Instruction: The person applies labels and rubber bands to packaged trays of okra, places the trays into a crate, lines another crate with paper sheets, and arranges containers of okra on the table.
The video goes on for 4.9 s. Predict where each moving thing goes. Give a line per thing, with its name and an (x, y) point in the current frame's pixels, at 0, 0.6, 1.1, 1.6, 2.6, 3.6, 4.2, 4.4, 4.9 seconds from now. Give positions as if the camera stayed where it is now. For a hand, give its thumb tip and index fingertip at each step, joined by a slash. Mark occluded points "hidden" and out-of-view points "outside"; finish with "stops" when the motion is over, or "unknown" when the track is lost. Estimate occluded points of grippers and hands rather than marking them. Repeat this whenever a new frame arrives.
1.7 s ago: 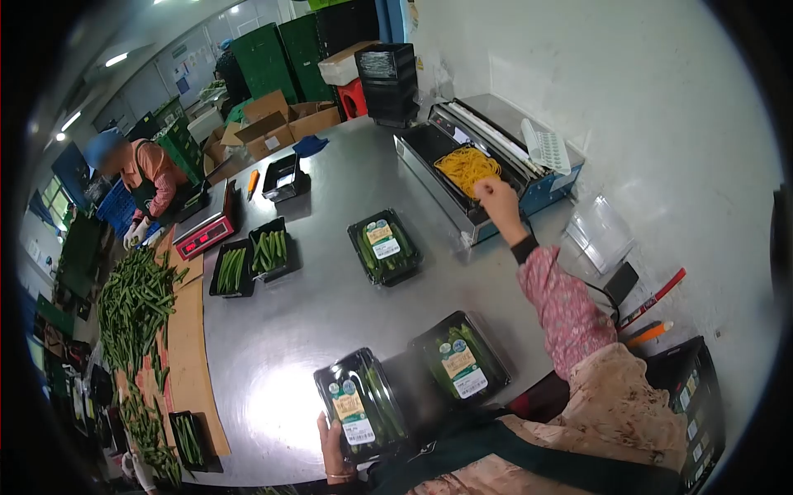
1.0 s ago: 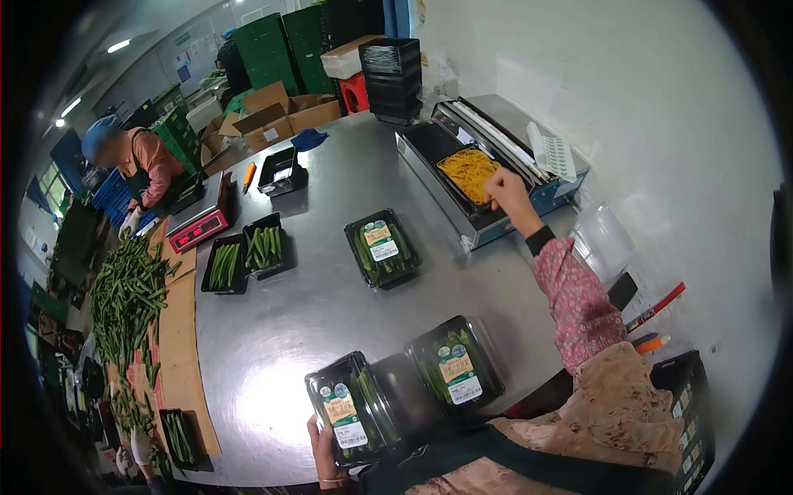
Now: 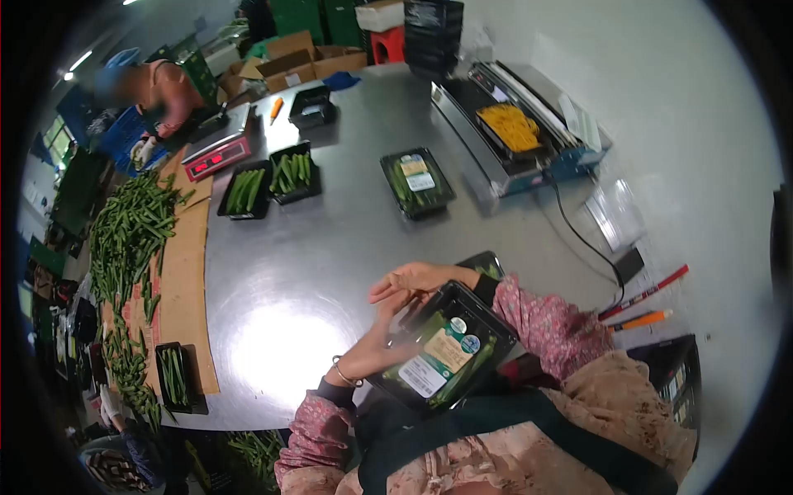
labeled lidded okra tray: (444, 350) (410, 343) (354, 310) (428, 335) (657, 487) (647, 493) (647, 493) (647, 493) hidden
labeled lidded okra tray: (483, 266) (483, 266) (483, 266) (483, 266) (483, 266) (483, 266) (481, 307) (469, 302) (461, 291)
yellow rubber band: (394, 287) (405, 344) (350, 319) (439, 358) (661, 490) hidden hidden hidden hidden
left hand: (420, 351)/(408, 297) (379, 355)/(358, 351) (317, 332)/(310, 328) (386, 363)/(386, 344) (654, 455)/(650, 455) (649, 458)/(647, 456) (458, 325)/(444, 315) (458, 314)/(439, 302) (438, 304)/(427, 289)
right hand: (393, 277)/(376, 294) (455, 328)/(444, 310) (479, 344)/(493, 304) (459, 380)/(476, 344) (679, 484)/(674, 483) (662, 464)/(657, 458) (518, 290)/(514, 292) (505, 290)/(501, 297) (497, 291)/(486, 292)

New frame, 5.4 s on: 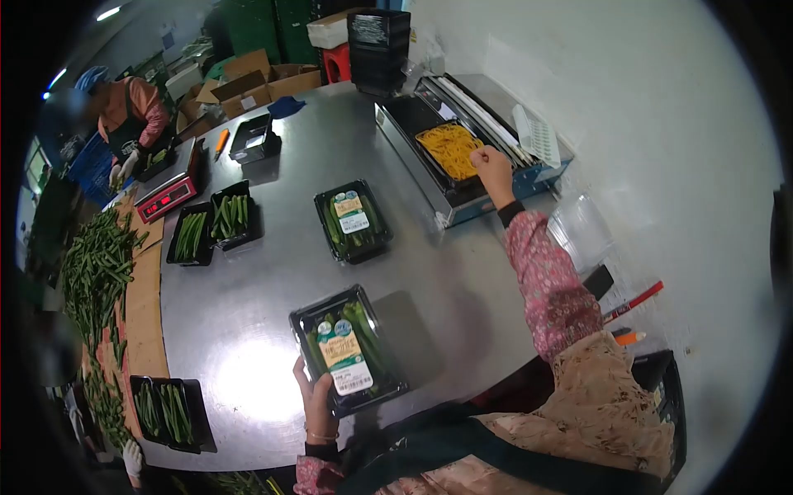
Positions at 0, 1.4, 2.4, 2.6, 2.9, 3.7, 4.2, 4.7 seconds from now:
labeled lidded okra tray: (348, 350) (373, 420) (284, 378) (298, 379) (308, 389) (384, 429) (634, 467) (640, 492)
yellow rubber band: (477, 156) (335, 357) (285, 379) (299, 384) (309, 395) (378, 436) (637, 475) (641, 493)
left hand: (326, 378)/(309, 355) (341, 424)/(345, 366) (272, 405)/(256, 393) (280, 407)/(262, 391) (291, 418)/(273, 400) (333, 437)/(328, 407) outside/(601, 479) outside/(584, 485)
right hand: (471, 156)/(474, 157) (329, 359)/(321, 367) (400, 403)/(413, 361) (362, 372)/(385, 317) (324, 360)/(345, 304) (418, 455)/(422, 421) outside/(639, 487) (666, 488)/(669, 479)

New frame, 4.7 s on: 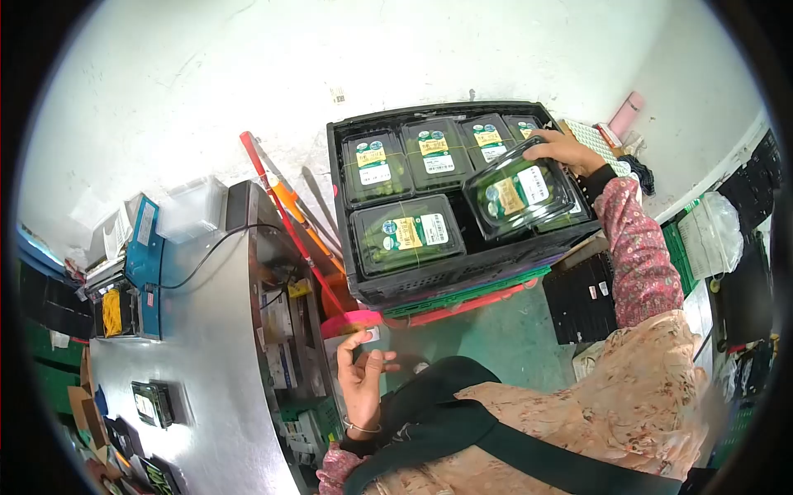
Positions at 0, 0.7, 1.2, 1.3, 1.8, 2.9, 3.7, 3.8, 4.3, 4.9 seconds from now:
labeled lidded okra tray: (519, 193) hidden hidden hidden hidden hidden hidden hidden hidden (493, 218)
labeled lidded okra tray: (152, 403) (152, 403) (152, 403) (152, 403) (152, 403) (175, 436) (192, 465) (197, 464) (194, 487) (252, 494)
yellow rubber band: hidden hidden hidden hidden hidden hidden hidden (96, 312) (132, 367) (218, 446)
left hand: (376, 352)/(366, 334) (337, 375)/(334, 365) outside outside outside (184, 451)/(187, 454) (205, 481)/(206, 477) (210, 482)/(212, 480) outside/(198, 493) outside/(215, 451)
right hand: (530, 154)/(530, 141) (485, 192)/(483, 178) (290, 301)/(289, 272) (262, 343)/(259, 319) (171, 426)/(175, 422) (136, 382)/(141, 379) (95, 306)/(99, 305) (95, 314)/(98, 313) (245, 460)/(256, 460) (196, 449)/(216, 453)

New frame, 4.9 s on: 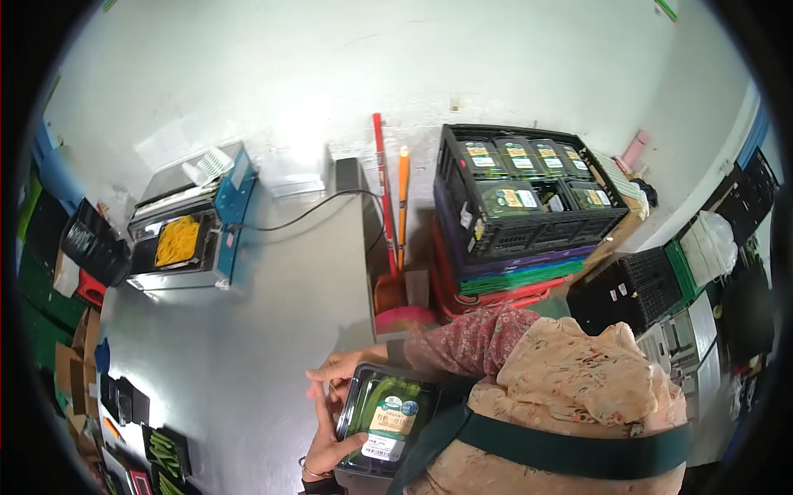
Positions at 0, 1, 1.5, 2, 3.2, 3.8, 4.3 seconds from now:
labeled lidded okra tray: (388, 421) (472, 253) (492, 196) (556, 172) (573, 168) (566, 185) (573, 185)
yellow rubber band: (332, 375) (472, 268) (487, 207) (547, 181) (566, 181) hidden hidden
left hand: (370, 438)/(330, 379) (461, 280)/(441, 281) (487, 229)/(463, 223) (521, 168)/(493, 155) (546, 205)/(546, 203) stops
right hand: (310, 372)/(313, 394) (504, 242)/(484, 229) (528, 235)/(516, 213) (570, 196)/(573, 180) (572, 165)/(573, 153) (552, 181)/(556, 175) (555, 178)/(558, 171)

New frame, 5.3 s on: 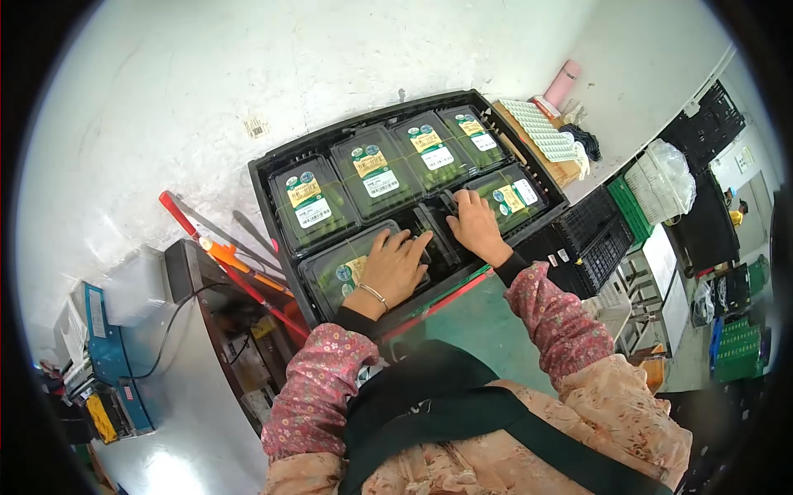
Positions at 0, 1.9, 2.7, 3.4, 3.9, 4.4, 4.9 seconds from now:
black plastic crate of okra packs: (406, 210) (383, 207) (541, 343) (690, 411) hidden hidden hidden
left hand: (423, 266)/(429, 231) (459, 318)/(429, 347) (650, 266)/(651, 286) (732, 320)/(731, 320) (768, 305)/(766, 311) unknown
right hand: (452, 219)/(461, 203) (396, 68)/(408, 70) (289, 350)/(282, 337) unknown

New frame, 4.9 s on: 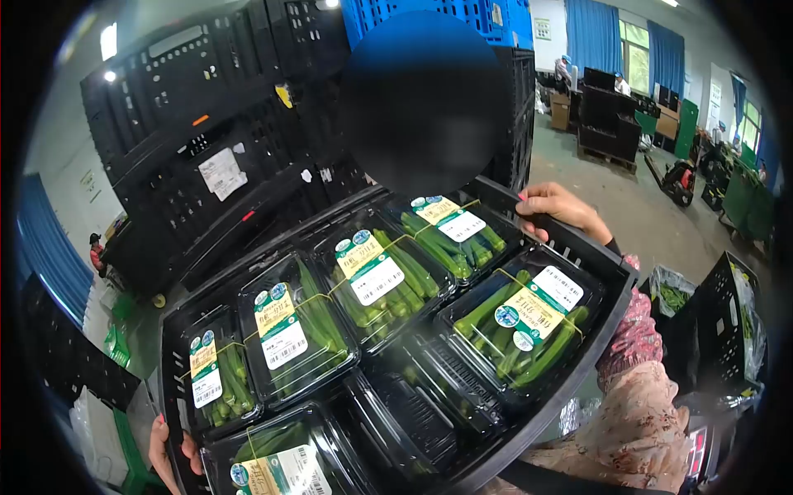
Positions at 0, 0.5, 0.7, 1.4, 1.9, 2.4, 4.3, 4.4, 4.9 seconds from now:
black plastic crate of okra packs: (384, 346) (361, 391) (386, 355) (437, 345) (471, 190) hidden hidden hidden hidden
left hand: (155, 417)/(171, 414) (150, 434)/(162, 419) (158, 443)/(169, 423) (228, 471)/(255, 485) (485, 191)/(469, 186) (569, 216)/(560, 207) outside outside outside
right hand: (521, 208)/(522, 213) (597, 360)/(599, 341) (611, 270)/(591, 291) (563, 264)/(551, 267) (562, 128)/(556, 113) (507, 138)/(504, 140) outside outside outside

